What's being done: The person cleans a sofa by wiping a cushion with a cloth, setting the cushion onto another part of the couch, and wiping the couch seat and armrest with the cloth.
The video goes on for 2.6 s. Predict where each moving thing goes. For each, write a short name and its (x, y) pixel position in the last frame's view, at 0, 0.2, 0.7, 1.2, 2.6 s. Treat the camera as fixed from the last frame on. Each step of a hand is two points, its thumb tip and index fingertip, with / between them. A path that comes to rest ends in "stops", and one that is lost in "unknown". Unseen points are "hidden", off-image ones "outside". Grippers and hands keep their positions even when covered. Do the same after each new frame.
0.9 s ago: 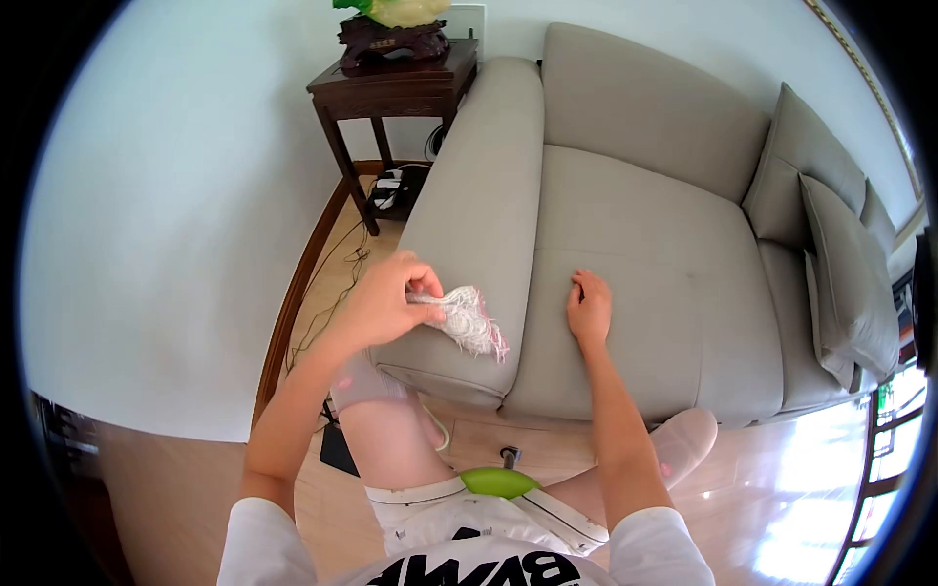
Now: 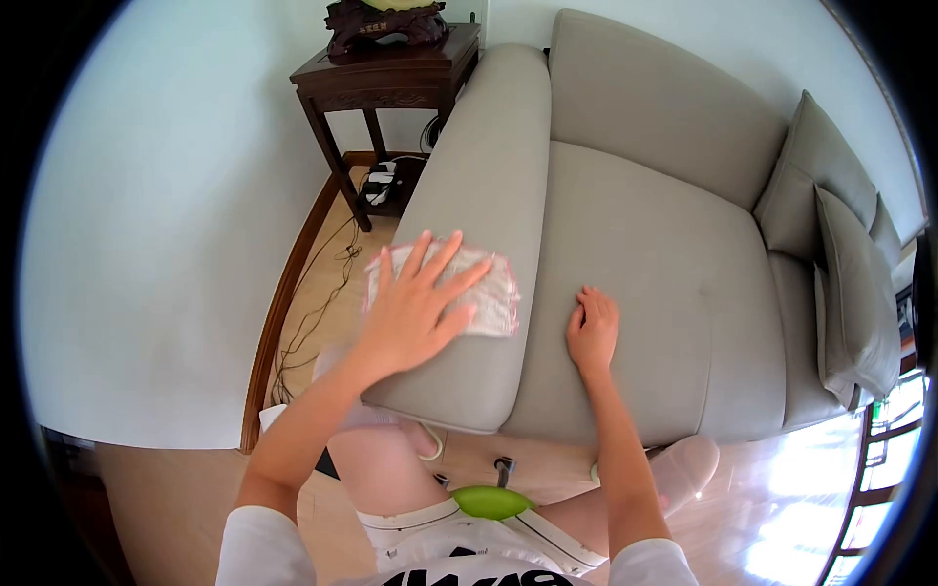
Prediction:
white cloth with pink edging: (447, 290) (469, 194) (452, 327) (479, 274) (474, 115)
left hand: (466, 307)/(481, 263) (485, 199)/(491, 169) (498, 350)/(497, 297) (382, 293)/(369, 260) (365, 273)/(383, 251)
right hand: (582, 307)/(581, 297) (584, 307)/(582, 298) (578, 312)/(578, 295) (424, 294)/(494, 248) (440, 134)/(467, 99)

